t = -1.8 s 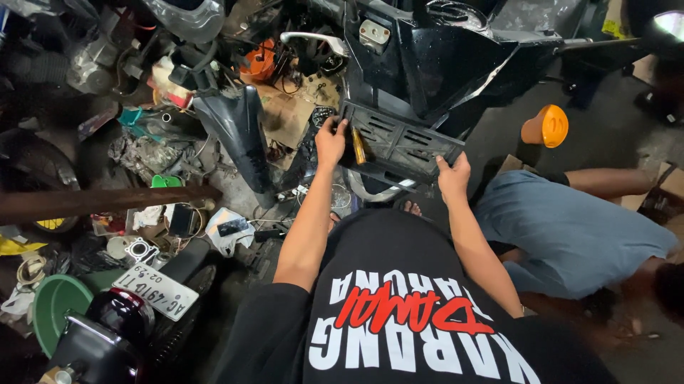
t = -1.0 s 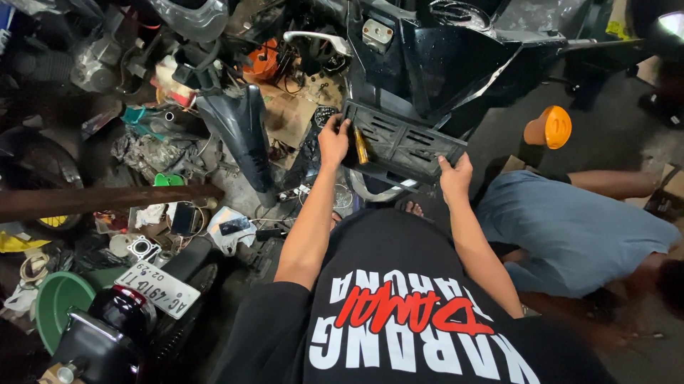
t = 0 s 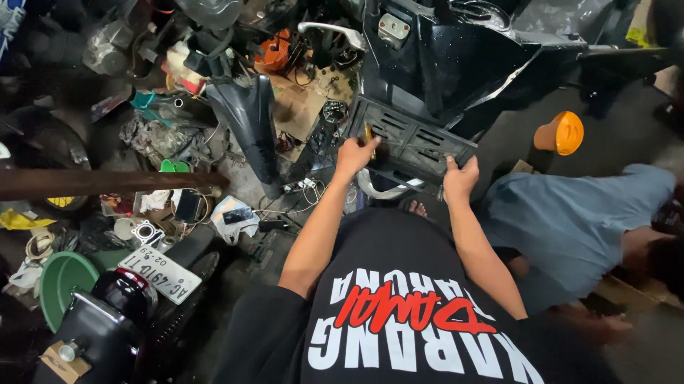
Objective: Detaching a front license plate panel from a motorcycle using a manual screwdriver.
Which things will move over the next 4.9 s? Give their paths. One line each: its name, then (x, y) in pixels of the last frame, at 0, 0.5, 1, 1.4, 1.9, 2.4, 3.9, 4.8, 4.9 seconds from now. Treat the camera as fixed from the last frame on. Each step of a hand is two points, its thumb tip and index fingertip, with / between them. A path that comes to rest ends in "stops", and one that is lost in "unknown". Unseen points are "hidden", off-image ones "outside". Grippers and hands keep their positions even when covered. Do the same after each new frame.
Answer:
yellow-handled screwdriver: (369, 135) (362, 169) (387, 186) (403, 194) (410, 195) (409, 195) (413, 189) stops
left hand: (380, 139)/(362, 145) (369, 196)/(362, 194) (380, 213)/(376, 210) (394, 220)/(389, 213) (404, 218)/(396, 212) (404, 217)/(397, 213) (408, 209)/(397, 217) stops
right hand: (450, 158)/(463, 151) (450, 161)/(464, 152) (447, 157)/(464, 150) (448, 158)/(468, 152) (448, 158)/(468, 154) (448, 157)/(470, 153) (446, 161)/(453, 146) (474, 150)/(459, 146) (478, 146)/(464, 143)

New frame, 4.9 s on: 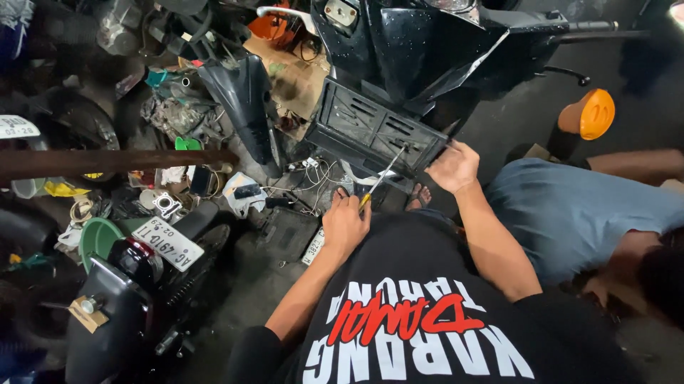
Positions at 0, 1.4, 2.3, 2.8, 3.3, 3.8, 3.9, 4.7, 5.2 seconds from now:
yellow-handled screwdriver: (379, 179) (379, 181) (374, 178) (372, 176) (369, 179) (373, 170) (372, 171) (367, 159) (328, 174)
small metal bolt: (405, 146) (405, 146) (405, 146) (405, 146) (405, 146) (405, 146) (405, 146) (405, 146) (349, 157)
left hand: (367, 202)/(356, 209) (366, 204)/(355, 213) (362, 201)/(351, 205) (355, 200)/(348, 196) (357, 194)/(353, 195) (353, 192)/(348, 189) (352, 189)/(347, 185) (339, 170)/(340, 164) (322, 191)/(318, 201)
right hand: (450, 139)/(435, 136) (432, 129)/(420, 133) (429, 129)/(420, 133) (429, 131)/(420, 134) (427, 132)/(420, 134) (427, 135)/(421, 136) (427, 136)/(421, 136) (426, 136)/(421, 136) (457, 156)/(457, 152)

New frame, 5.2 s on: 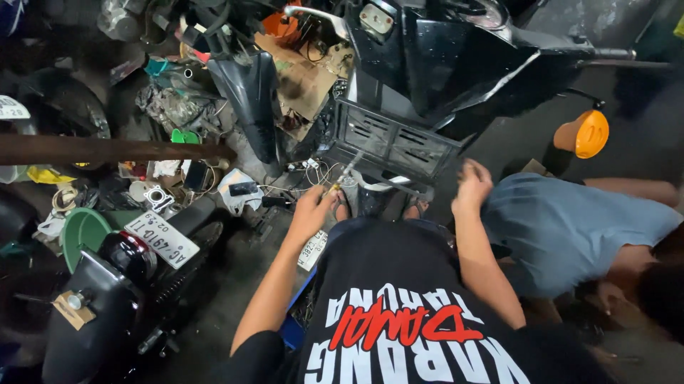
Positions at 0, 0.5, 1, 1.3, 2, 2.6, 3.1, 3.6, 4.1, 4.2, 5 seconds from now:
yellow-handled screwdriver: (342, 177) (282, 157) (274, 154) (281, 153) (309, 152) (299, 146) (271, 132) (277, 136) (296, 138) (303, 140) (308, 136)
small metal bolt: (364, 162) (296, 171) (288, 189) (294, 190) (328, 187) hidden hidden hidden (319, 178) (329, 177) (337, 172)
left hand: (336, 193)/(330, 203) (289, 156)/(292, 173) (299, 188)/(285, 186) (303, 186)/(289, 185) (337, 178)/(323, 182) (330, 173)/(317, 177) (304, 163)/(289, 169) (312, 162)/(303, 166) (328, 169)/(313, 174) (334, 172)/(319, 176) (341, 170)/(322, 173)
right hand: (467, 166)/(467, 162) (304, 175)/(307, 173) (300, 192)/(299, 184) (304, 192)/(301, 184) (334, 192)/(337, 180) (301, 206)/(314, 195) outside (244, 260)/(241, 204) (337, 170)/(338, 169) (342, 171)/(342, 171) (348, 172)/(347, 166)

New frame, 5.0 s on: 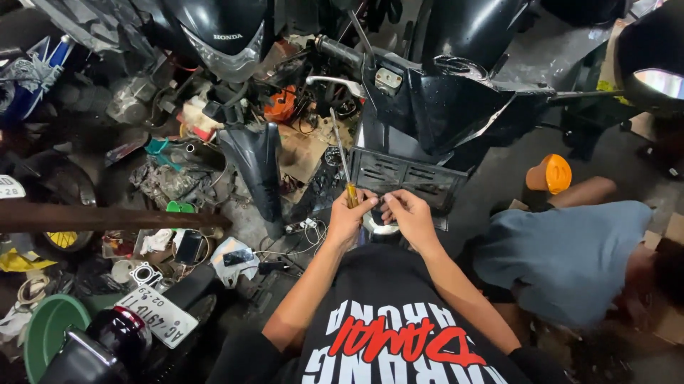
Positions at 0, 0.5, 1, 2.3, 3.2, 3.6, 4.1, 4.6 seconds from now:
yellow-handled screwdriver: (346, 173) (352, 178) (356, 183) (324, 168) (331, 143) (332, 143) stops
small metal bolt: (381, 198) (386, 200) (386, 200) (383, 197) (394, 202) (384, 173) stops
left hand: (378, 200)/(361, 205) (384, 203)/(365, 208) (384, 203)/(368, 209) (349, 180)/(342, 183) (353, 160)/(348, 162) stops
right hand: (385, 201)/(383, 197) (394, 198)/(386, 197) (391, 203)/(390, 193) (385, 200)/(385, 196) (396, 203)/(395, 200) (385, 174)/(383, 171) stops

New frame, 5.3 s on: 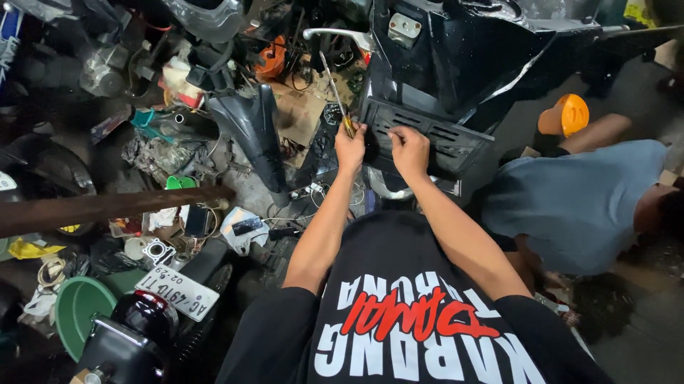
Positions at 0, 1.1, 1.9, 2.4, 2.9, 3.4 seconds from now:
yellow-handled screwdriver: (340, 103) (325, 96) (332, 160) (368, 155) (355, 151) (329, 107)
small metal bolt: (389, 132) (392, 151) (371, 165) (387, 179) (380, 179) (347, 142)
left hand: (363, 126)/(358, 128) (349, 123)/(341, 125) (344, 179)/(322, 171) (381, 185)/(379, 174) (379, 183)/(375, 175) (342, 144)/(343, 148)
right hand: (391, 132)/(391, 131) (392, 152)/(396, 152) (374, 167)/(370, 156) (393, 182)/(393, 167) (379, 180)/(383, 173) (350, 135)/(351, 139)

